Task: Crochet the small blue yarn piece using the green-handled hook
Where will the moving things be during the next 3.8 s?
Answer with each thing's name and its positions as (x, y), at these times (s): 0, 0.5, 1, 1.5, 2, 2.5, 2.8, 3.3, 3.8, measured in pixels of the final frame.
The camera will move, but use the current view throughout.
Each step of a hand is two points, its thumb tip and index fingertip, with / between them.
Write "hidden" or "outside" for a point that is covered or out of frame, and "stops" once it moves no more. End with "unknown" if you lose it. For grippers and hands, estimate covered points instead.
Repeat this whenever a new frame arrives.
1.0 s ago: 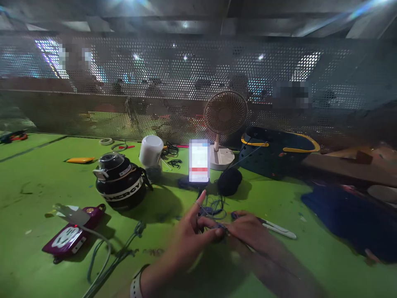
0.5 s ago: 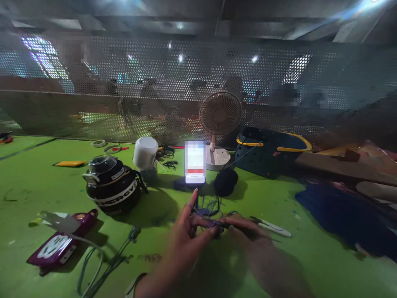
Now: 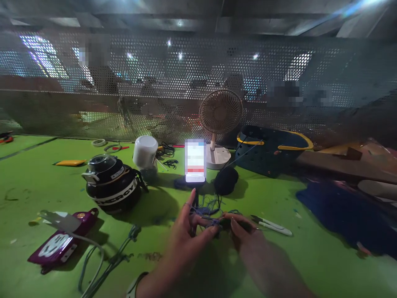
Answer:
green-handled crochet hook: (242, 224) (243, 225) (244, 225) (244, 225) (244, 225) (239, 223) (237, 234) (239, 229) (245, 235)
left hand: (218, 224)/(193, 191) (217, 222)/(196, 192) (212, 217)/(197, 189) (211, 218)/(197, 190) (215, 219)/(199, 191) (216, 223)/(202, 192) (217, 224)/(201, 193) (215, 226)/(203, 192) (214, 221)/(203, 192)
right hand: (228, 218)/(221, 217) (228, 219)/(225, 217) (230, 221)/(228, 217) (231, 220)/(227, 216) (231, 221)/(227, 216) (229, 219)/(223, 218) (229, 238)/(214, 233) (235, 241)/(225, 235) (240, 235)/(231, 231)

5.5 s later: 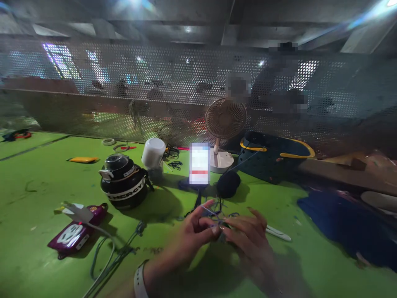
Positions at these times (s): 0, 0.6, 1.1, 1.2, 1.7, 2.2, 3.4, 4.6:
green-handled crochet hook: (242, 233) (246, 237) (245, 232) (246, 229) (241, 231) (244, 236) (244, 234) (251, 228)
small blue crocheted yarn piece: (219, 228) (211, 231) (221, 229) (220, 226) (219, 226) (211, 229) (220, 227) (216, 231)
left hand: (220, 227)/(213, 201) (213, 228)/(217, 206) (221, 228)/(209, 194) (220, 226)/(207, 193) (220, 227)/(208, 195) (212, 229)/(213, 201) (220, 228)/(203, 194) (221, 235)/(211, 196)
right hand: (231, 233)/(221, 228) (242, 245)/(233, 237) (233, 236)/(224, 231) (234, 233)/(223, 229) (233, 231)/(221, 230) (243, 243)/(233, 238) (236, 238)/(223, 230) (239, 228)/(235, 224)

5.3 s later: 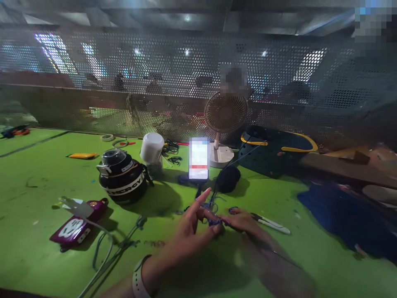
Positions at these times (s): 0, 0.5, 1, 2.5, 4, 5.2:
green-handled crochet hook: (247, 233) (246, 243) (246, 237) (254, 236) (253, 225) (258, 221)
small blue crocheted yarn piece: (215, 223) (218, 232) (218, 229) (218, 226) (215, 228) (217, 235)
left hand: (220, 226)/(209, 189) (224, 232)/(212, 190) (224, 228)/(217, 197) (221, 236)/(216, 199) (222, 232)/(217, 200) (222, 239)/(220, 208)
right hand: (239, 234)/(226, 226) (227, 237)/(219, 232) (231, 231)/(222, 228) (235, 229)/(231, 222) (241, 223)/(238, 222) (241, 218)/(238, 222)

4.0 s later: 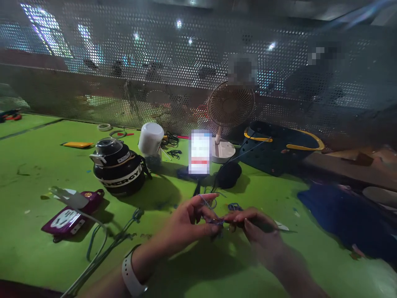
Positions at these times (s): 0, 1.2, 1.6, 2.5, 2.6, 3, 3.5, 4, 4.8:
green-handled crochet hook: (256, 223) (260, 220) (261, 220) (262, 222) (262, 222) (262, 222) (259, 231) (232, 262) (223, 239)
small blue crocheted yarn piece: (215, 225) (216, 232) (216, 231) (215, 230) (215, 230) (214, 230) (211, 230) (206, 226) (204, 216)
left hand: (222, 229)/(218, 196) (222, 236)/(220, 204) (220, 235)/(219, 203) (219, 234)/(219, 205) (219, 234)/(219, 205) (219, 234)/(218, 205) (213, 229)/(217, 221) (203, 228)/(215, 208) (206, 215)/(209, 196)
right hand: (243, 221)/(240, 220) (242, 216)/(240, 220) (243, 217)/(239, 221) (241, 219)/(239, 222) (240, 218)/(238, 222) (238, 217)/(236, 223) (234, 227)/(229, 229) (222, 244)/(217, 253) (222, 238)/(210, 234)

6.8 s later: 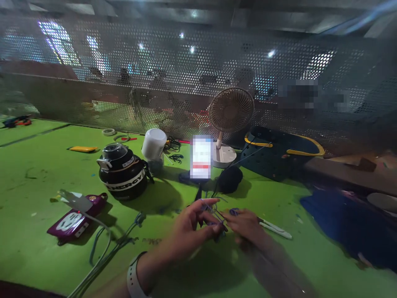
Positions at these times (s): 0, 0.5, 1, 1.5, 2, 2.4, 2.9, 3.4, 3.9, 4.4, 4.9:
green-handled crochet hook: (249, 243) (259, 231) (265, 228) (266, 228) (271, 232) (263, 246) (267, 239) (268, 232) stops
left hand: (222, 226)/(219, 202) (222, 232)/(220, 208) (224, 237)/(224, 211) (223, 238)/(223, 214) (223, 235)/(222, 212) (223, 234)/(220, 211) (223, 231)/(219, 211) (223, 232)/(220, 214) (223, 233)/(221, 217) stops
right hand: (222, 223)/(213, 221) (247, 227)/(240, 217) (248, 223)/(243, 222) (248, 220)/(242, 220) (248, 220)/(242, 219) (235, 240)/(226, 231) (245, 235)/(237, 227) (249, 229)/(240, 229) (251, 225)/(240, 226) (247, 226)/(238, 230) (250, 225)/(241, 228)

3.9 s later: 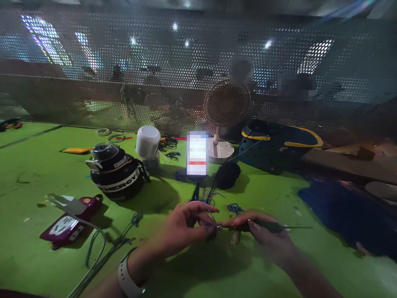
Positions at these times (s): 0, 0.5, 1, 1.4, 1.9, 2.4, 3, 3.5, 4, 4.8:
green-handled crochet hook: (265, 227) (265, 227) (264, 226) (265, 227) (265, 227) (265, 230) (228, 237) (227, 232) (249, 236) (253, 227)
small blue crocheted yarn piece: (212, 229) (212, 230) (212, 230) (213, 229) (212, 230) (211, 231) (209, 222) (211, 220) (210, 224) (214, 222)
left hand: (219, 230)/(218, 214) (220, 230)/(218, 214) (219, 231)/(218, 216) (219, 229)/(218, 214) (219, 231)/(219, 215) (214, 231)/(219, 217) (213, 220)/(210, 199) (218, 223)/(212, 197) (213, 224)/(212, 198) (219, 222)/(214, 202)
right hand: (248, 222)/(237, 223) (244, 223)/(235, 227) (246, 221)/(237, 225) (244, 222)/(235, 226) (242, 222)/(233, 226) (237, 223)/(228, 228) (227, 241)/(212, 237) (226, 234)/(212, 230) (225, 234)/(218, 235) (230, 222)/(225, 215)

